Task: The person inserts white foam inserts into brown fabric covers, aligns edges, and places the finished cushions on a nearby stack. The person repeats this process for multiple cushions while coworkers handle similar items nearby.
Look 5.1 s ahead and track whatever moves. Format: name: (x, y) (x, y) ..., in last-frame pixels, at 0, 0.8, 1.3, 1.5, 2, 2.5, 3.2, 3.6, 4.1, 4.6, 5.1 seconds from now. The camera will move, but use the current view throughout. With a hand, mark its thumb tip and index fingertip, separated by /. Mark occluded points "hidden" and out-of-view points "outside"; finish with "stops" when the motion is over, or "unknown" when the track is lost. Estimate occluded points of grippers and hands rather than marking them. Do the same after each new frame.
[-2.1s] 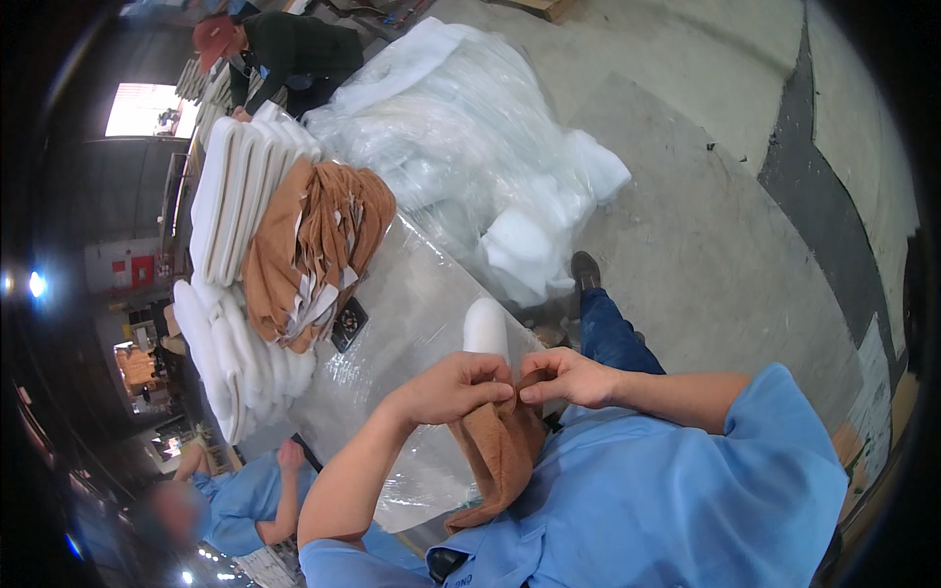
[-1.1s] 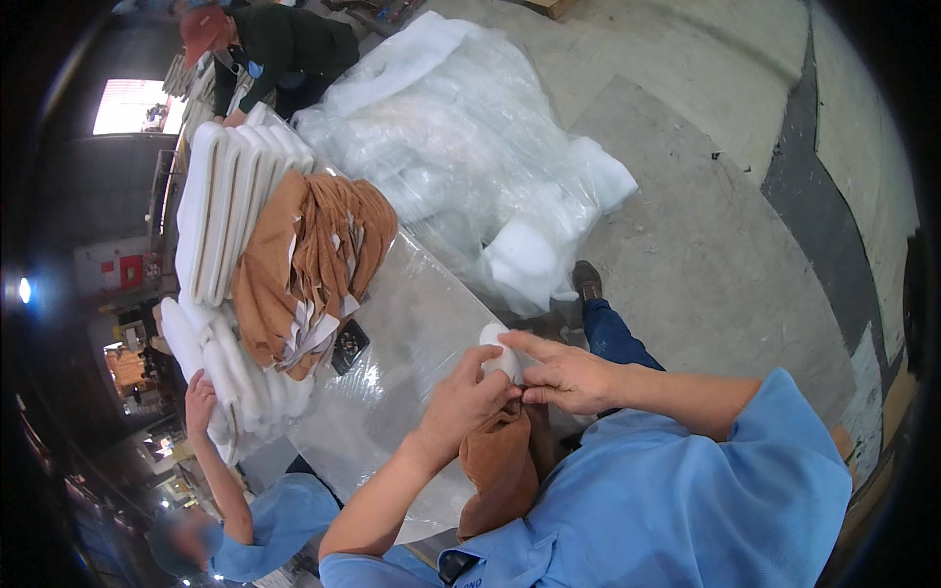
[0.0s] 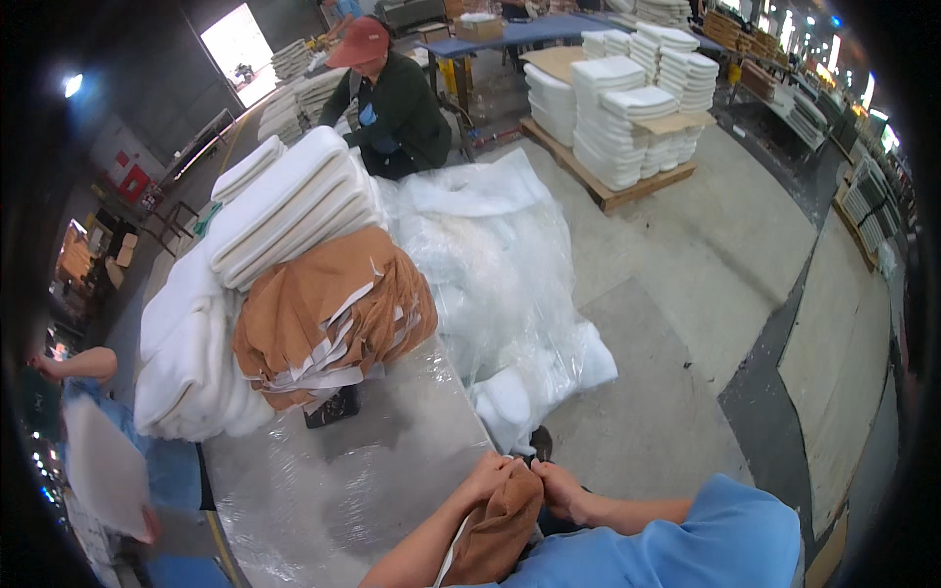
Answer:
brown fabric cushion cover: (497, 526) (501, 514) (511, 539) (508, 540) (513, 549) (489, 580) (393, 515) (424, 552) (451, 550) (465, 543) (525, 535)
white foam insert: hidden hidden (501, 474) (504, 471) (506, 468) outside (302, 527) (442, 450) (474, 463) (479, 458) (514, 465)
left hand: (519, 460)/(512, 474) (504, 467)/(500, 479) (464, 493)/(466, 500) (462, 491)/(460, 495) (457, 522)/(454, 526) outside (365, 523)/(370, 504) (415, 518)/(423, 507) (449, 507)/(461, 504) (444, 490)/(451, 489) (491, 481)/(497, 491)
right hand: (526, 461)/(516, 473) (504, 458)/(511, 468) (516, 452)/(503, 467) (518, 464)/(509, 479) (521, 472)/(521, 486) (534, 566)/(475, 569) (429, 532)/(400, 490) outside/(432, 558) (488, 490)/(489, 488) (498, 475)/(491, 478) (533, 466)/(508, 484)

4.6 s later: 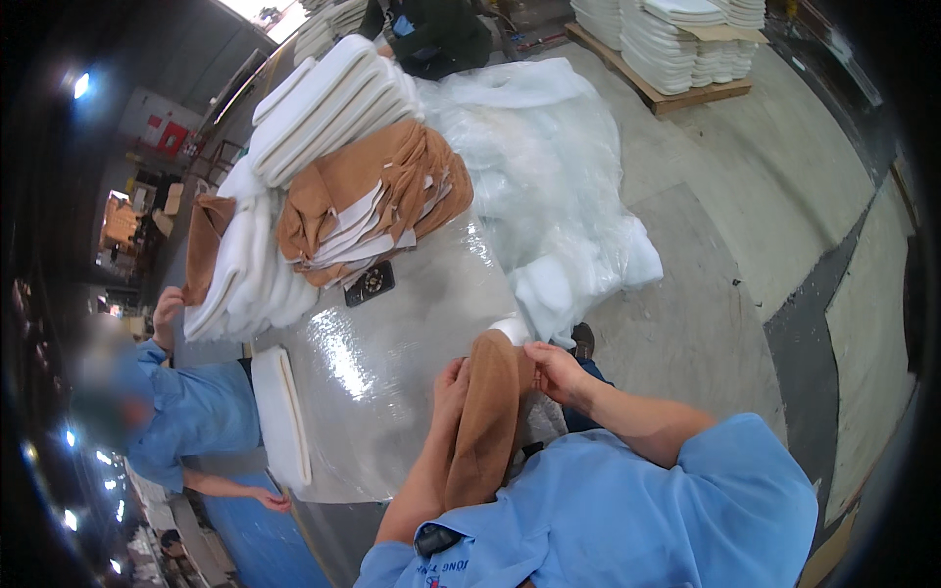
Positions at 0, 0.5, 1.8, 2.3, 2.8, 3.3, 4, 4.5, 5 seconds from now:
brown fabric cushion cover: (485, 419) (545, 416) (539, 403) (537, 405) (534, 419) (538, 421) (533, 412) (529, 413) (523, 407)
white foam insert: (509, 329) (542, 338) (523, 324) (518, 326) (482, 378) (476, 391) (511, 333) (529, 334) (546, 329)
left hand: (471, 360)/(479, 360) (518, 352)/(523, 365) (526, 335)/(519, 340) (527, 335)/(520, 340) (540, 367)/(530, 365) (545, 362)/(534, 360) (503, 346)/(508, 354) (496, 347)/(504, 354) (506, 340)/(516, 351)
right hand: (525, 346)/(518, 350) (560, 339)/(534, 356) (538, 321)/(551, 322) (533, 326)/(544, 331) (537, 328)/(548, 332) (539, 344)/(551, 334) (526, 322)/(531, 330) (544, 360)/(522, 361) (566, 342)/(550, 357)

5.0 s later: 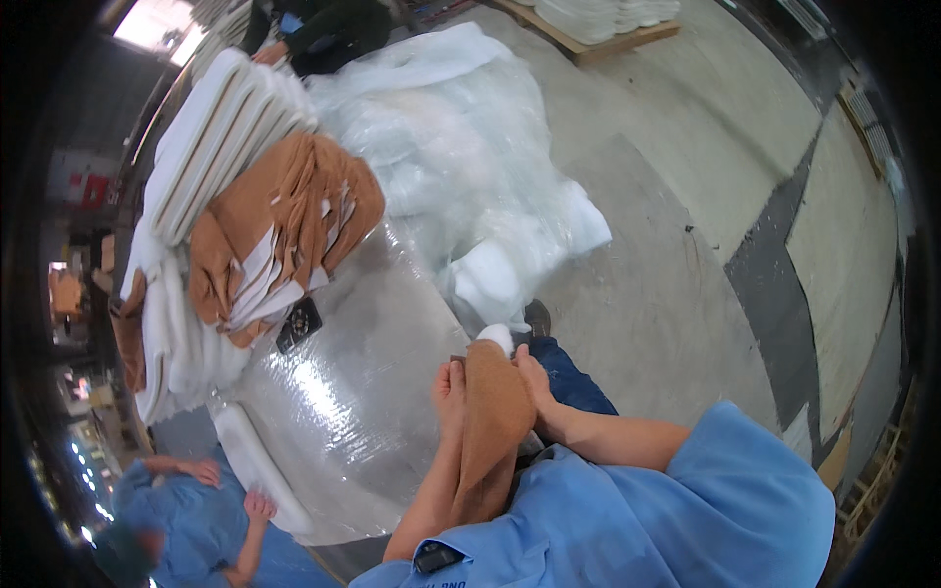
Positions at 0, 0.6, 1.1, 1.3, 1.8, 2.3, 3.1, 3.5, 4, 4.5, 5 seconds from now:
brown fabric cushion cover: (490, 426) (471, 432) (519, 425) (516, 422) (514, 420) (516, 420) (525, 422) (524, 419) (526, 423) (548, 417) (519, 436)
white foam insert: (496, 337) (487, 337) (516, 344) (521, 345) (524, 334) (517, 330) (533, 332) (528, 333) (529, 334) (531, 328) (533, 321)
left hand: (454, 362)/(467, 370) (452, 360)/(462, 366) (477, 342)/(484, 352) (483, 333)/(488, 344) (500, 322)/(497, 336) (508, 328)/(507, 345) (520, 329)/(509, 352) (518, 331)/(510, 352) (520, 329)/(510, 349) (533, 325)/(529, 339) (488, 390)/(480, 399)
right hand: (520, 346)/(507, 363) (513, 343)/(498, 365) (513, 376)/(510, 392) (512, 386)/(509, 400) (508, 389)/(510, 395) (530, 326)/(525, 331) (545, 306)/(544, 313) (536, 322)/(540, 329) (530, 329)/(543, 338) (535, 335)/(532, 344) (539, 330)/(537, 336)

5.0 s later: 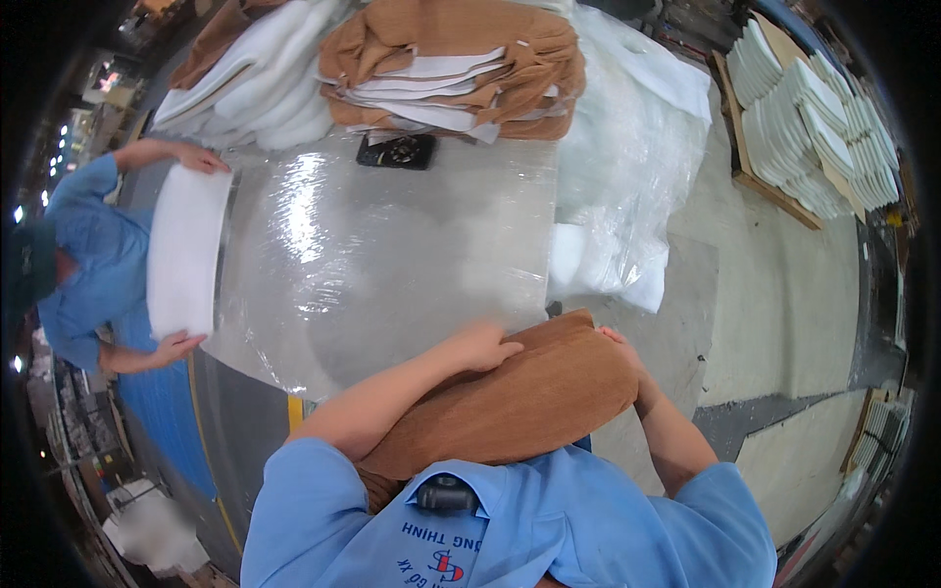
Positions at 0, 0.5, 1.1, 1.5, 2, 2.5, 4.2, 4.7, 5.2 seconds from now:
brown fabric cushion cover: (507, 400) (501, 395) (478, 336) (425, 281) (434, 393) (428, 367) (485, 355) (476, 356) (488, 353)
white foam insert: (605, 323) (614, 320) (363, 329) (434, 318) (527, 303) (524, 301) hidden hidden hidden
left hand: (522, 343)/(504, 345) (427, 338)/(425, 336) (436, 366)/(442, 351) (389, 249)/(412, 239) (403, 319)/(416, 312) (415, 309)/(425, 308) (546, 334)/(541, 318) (542, 339)/(539, 322) (568, 328)/(558, 324)
right hand: (590, 332)/(584, 334) (616, 328)/(610, 308) (555, 368)/(548, 334) (489, 397)/(497, 328) (507, 390)/(507, 375) (535, 356)/(534, 349) (557, 335)/(554, 333) (544, 343)/(526, 339) (550, 331)/(536, 330)

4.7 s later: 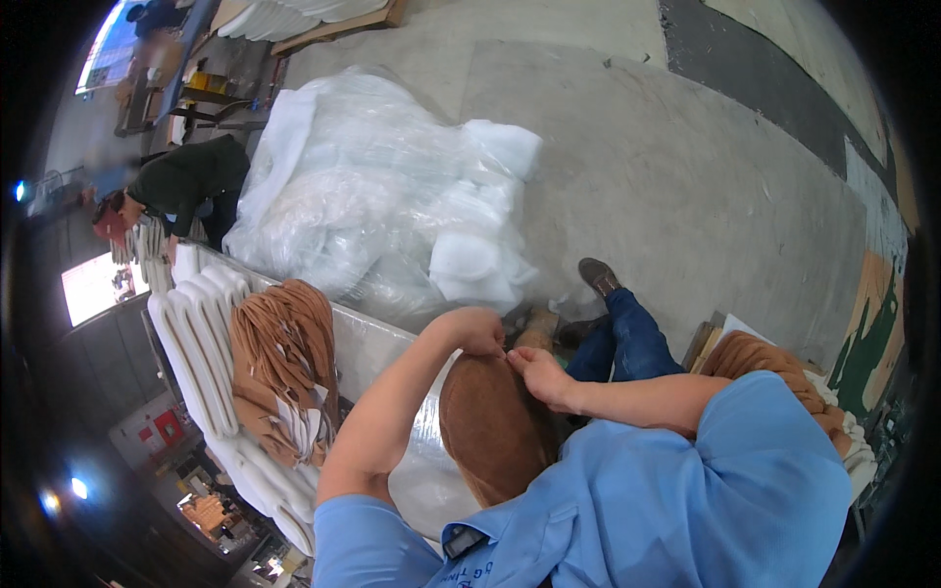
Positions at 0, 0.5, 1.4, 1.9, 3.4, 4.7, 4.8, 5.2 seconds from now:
brown fabric cushion cover: (496, 426) (500, 411) (578, 376) (576, 376) (560, 377) (558, 407) (558, 414) (552, 415)
white foam insert: hidden hidden hidden hidden hidden (491, 392) (495, 404) (512, 450)
left hand: (500, 357)/(488, 350) (498, 323)/(490, 336) (528, 295)/(532, 314) (519, 306)/(522, 324) (510, 300)/(517, 312) (494, 396)/(502, 402) (502, 405)/(508, 413) (502, 438)/(507, 441)
right hand: (508, 351)/(502, 365) (508, 328)/(503, 344) (539, 299)/(544, 315) (528, 300)/(534, 317) (511, 289)/(519, 316) (468, 356)/(490, 355) (466, 354)/(489, 354) (465, 355)/(475, 349)

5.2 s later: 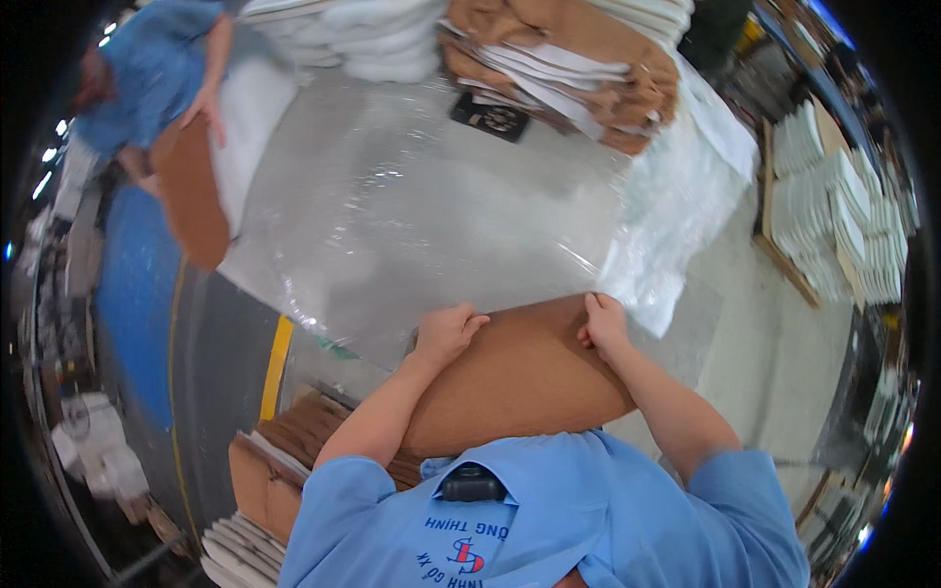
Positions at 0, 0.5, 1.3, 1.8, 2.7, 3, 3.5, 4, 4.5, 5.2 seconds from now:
brown fabric cushion cover: (518, 375) (493, 363) (533, 293) (536, 343) (574, 383) (564, 374) (575, 371) (576, 375) (579, 376) (566, 371)
white foam insert: (470, 330) (398, 354) (634, 215) (603, 300) (611, 335) (608, 327) (609, 327) (610, 328) (612, 328) hidden
left hand: (477, 314)/(465, 316) (428, 393)/(429, 381) (573, 250)/(584, 269) (543, 303)/(522, 294) (616, 304)/(598, 310) (611, 302)/(594, 308) (614, 317)/(610, 319) (612, 318)/(599, 323) (613, 319)/(600, 323) (608, 311)/(590, 314)
right hand: (587, 294)/(584, 300) (580, 405)/(567, 360) (620, 325)/(641, 291) (579, 341)/(580, 346) (573, 360)/(568, 355) (587, 349)/(582, 344) (623, 328)/(608, 328) (622, 325)/(612, 330) (617, 326)/(611, 339) (595, 322)/(591, 327)

